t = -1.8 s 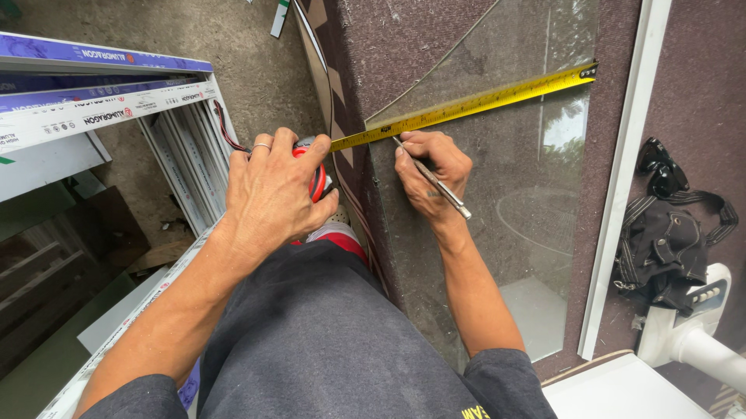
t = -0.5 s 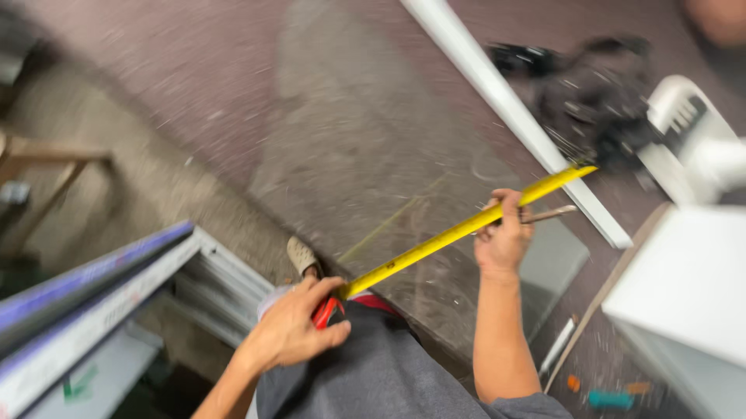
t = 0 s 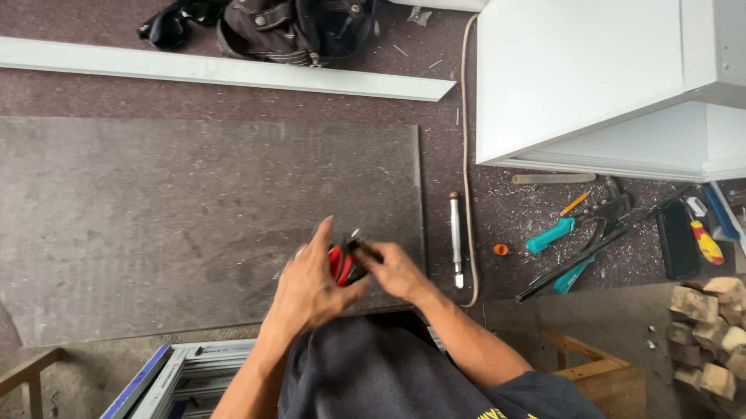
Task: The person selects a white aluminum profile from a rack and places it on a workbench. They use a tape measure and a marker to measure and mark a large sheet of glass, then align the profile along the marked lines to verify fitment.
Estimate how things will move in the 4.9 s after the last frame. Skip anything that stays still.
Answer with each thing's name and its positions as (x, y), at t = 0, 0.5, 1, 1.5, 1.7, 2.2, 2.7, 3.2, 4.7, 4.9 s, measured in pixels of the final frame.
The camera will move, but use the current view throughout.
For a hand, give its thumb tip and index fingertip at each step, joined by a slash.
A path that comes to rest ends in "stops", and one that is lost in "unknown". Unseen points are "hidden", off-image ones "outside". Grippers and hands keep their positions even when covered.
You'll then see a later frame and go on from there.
red tape measure: (343, 263) (370, 152) stops
slim metal marking pen: (366, 248) (452, 157) stops
long white aluminum profile: (221, 71) (221, 71) (221, 71) (221, 71) (249, 64) (202, 177) (243, 285) (235, 283) (228, 297) (233, 302)
large glass sheet with curved edge: (186, 221) (186, 221) (222, 209) (198, 194) (195, 194) (276, 222) stops
left hand: (362, 284)/(323, 216) (368, 195)/(333, 161) (274, 235)/(222, 220) (259, 224)/(212, 212) (265, 227)/(217, 217) (218, 269)/(162, 274) (213, 286)/(148, 296) (209, 284)/(145, 295) (206, 292)/(148, 298) (205, 297)/(146, 300)
right hand: (359, 247)/(353, 246) (429, 183)/(430, 158) (355, 251)/(348, 209) (352, 201)/(347, 189) (357, 101)/(361, 75) (364, 235)/(357, 196) (358, 304)/(348, 274) (356, 302)/(347, 272) (421, 294)/(415, 265) (422, 294)/(416, 270)

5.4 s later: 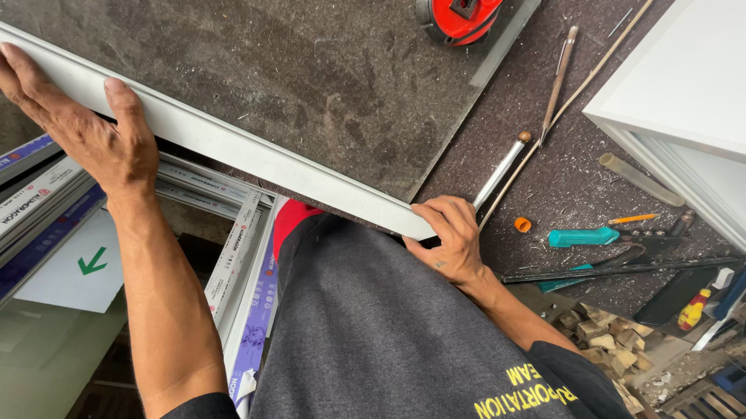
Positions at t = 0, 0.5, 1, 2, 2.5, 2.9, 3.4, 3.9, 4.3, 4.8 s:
long white aluminum profile: (181, 123) (184, 123) (183, 125) (124, 111) (140, 113) (135, 112) (136, 112) (124, 112) (105, 113) (131, 111)
left hand: (125, 103)/(23, 72) (120, 98)/(20, 60) (121, 100)/(19, 62) (118, 86)/outside (118, 90)/outside (118, 92)/outside (120, 92)/outside (117, 92)/outside (184, 130)/outside (221, 157)/(69, 80)
right hand: (406, 236)/(414, 208) (409, 233)/(415, 205) (408, 235)/(413, 205) (414, 237)/(419, 218) (419, 231)/(431, 207) (420, 231)/(431, 208) (422, 233)/(434, 209) (418, 235)/(431, 212) (406, 240)/(411, 217) (405, 243)/(412, 214)

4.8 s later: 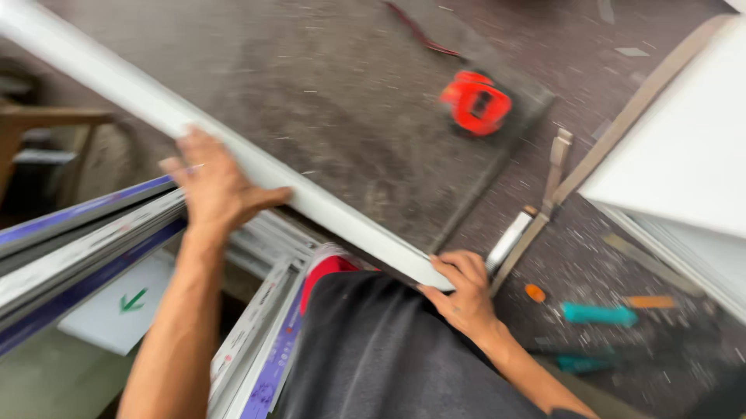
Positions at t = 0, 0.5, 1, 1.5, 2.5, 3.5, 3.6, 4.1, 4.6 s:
long white aluminum profile: (239, 154) (280, 196) (261, 176) (249, 168) (280, 186) (282, 190) (281, 189) (270, 183) (235, 166)
silver glass cutter with brass knob: (508, 240) (508, 240) (517, 250) (480, 232) (444, 284) (500, 304) (493, 301) (442, 283) (214, 130)
left hand: (284, 198)/(199, 135) (251, 189)/(201, 185) (286, 199)/(201, 142) (292, 200)/(207, 139) (291, 201)/(206, 139) (288, 200)/(202, 138) (288, 199)/(201, 138) (294, 200)/(202, 141) (289, 204)/(204, 142)
right hand: (424, 287)/(431, 260) (515, 272)/(521, 269) (544, 215)/(553, 202) (550, 237)/(530, 215) (422, 283)/(414, 267) (457, 282)/(454, 268) (454, 280)/(451, 268) (402, 261)/(400, 249) (170, 125)/(177, 117)

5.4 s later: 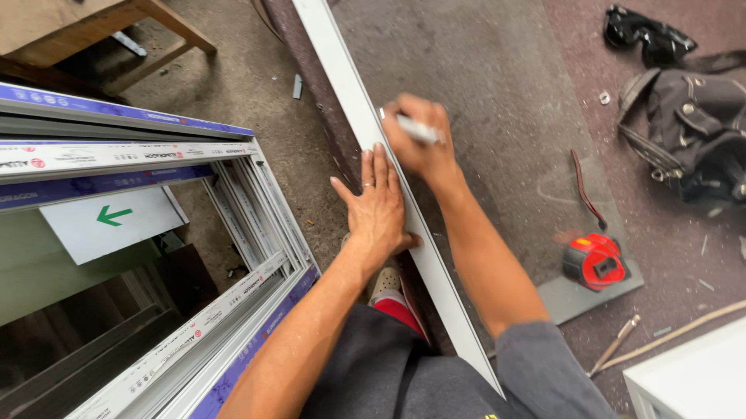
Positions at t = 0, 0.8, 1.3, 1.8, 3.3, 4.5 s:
red tape measure: (596, 262) (596, 262) (596, 262) (596, 262) (533, 295) (361, 412)
long white aluminum profile: (399, 192) (428, 232) (490, 237) (507, 226) (669, 342) (669, 342)
silver glass cutter with brass knob: (413, 127) (493, 375) (555, 338) (545, 348) outside (566, 375)
left hand: (417, 247)/(386, 158) (418, 241)/(385, 153) (452, 330)/(455, 301) (535, 317)/(551, 306) (557, 314)/(552, 267) outside/(371, 368)
right hand: (392, 115)/(392, 117) (474, 377)/(500, 357) (530, 338)/(558, 322) (521, 352)/(547, 337) outside (617, 314)/(627, 304)

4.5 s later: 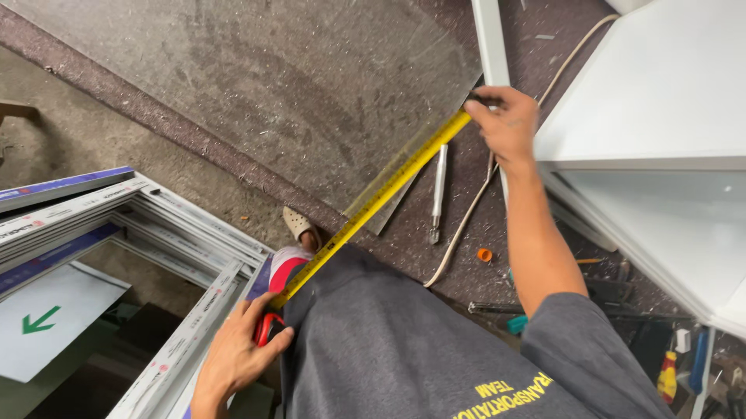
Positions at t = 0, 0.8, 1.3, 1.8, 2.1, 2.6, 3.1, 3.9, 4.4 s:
red tape measure: (269, 329) (321, 292) (331, 299) (333, 297) (333, 292) (329, 293) (326, 293) (335, 298) (337, 297)
slim metal marking pen: (491, 165) (491, 165) (491, 165) (491, 165) (492, 157) (491, 157) (484, 151) (431, 214) (442, 219)
left hand: (293, 330)/(276, 290) (343, 295)/(314, 266) (353, 300)/(325, 271) (354, 297)/(329, 268) (356, 292)/(327, 266) (353, 293)/(324, 267) (349, 293)/(321, 266) (360, 298)/(328, 269) (361, 298)/(330, 272)
right hand: (465, 108)/(470, 94) (456, 59)/(463, 41) (460, 62)/(463, 37) (500, 150)/(498, 142) (480, 163)/(489, 148) (482, 163)/(494, 153) (488, 155)/(483, 139) (404, 215)/(395, 216) (407, 223)/(403, 216)

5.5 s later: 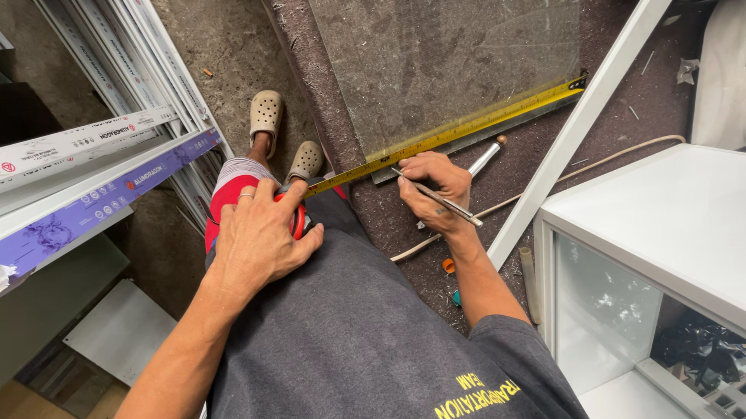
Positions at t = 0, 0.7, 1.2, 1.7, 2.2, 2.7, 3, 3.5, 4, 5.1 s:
red tape measure: (295, 218) (295, 218) (296, 218) (295, 218) (295, 220) (295, 218) (293, 217) (291, 214) outside outside
slim metal marking pen: (438, 198) (432, 201) (432, 202) (431, 201) (429, 203) (442, 196) (484, 200) (477, 202) (455, 130) outside
left hand: (321, 232)/(300, 184) (321, 234)/(300, 185) (321, 234)/(301, 186) (319, 235)/(301, 187) (319, 236)/(300, 187) (320, 233)/(300, 186) (319, 233)/(299, 184) (317, 225)/(297, 177) outside outside
right hand: (400, 178)/(406, 175) (396, 177)/(401, 175) (396, 177)/(402, 175) (394, 176)/(401, 176) (394, 176)/(403, 178) (405, 174)/(410, 173) (448, 175)/(454, 175) (442, 178)/(448, 176) (414, 101)/(420, 95) outside

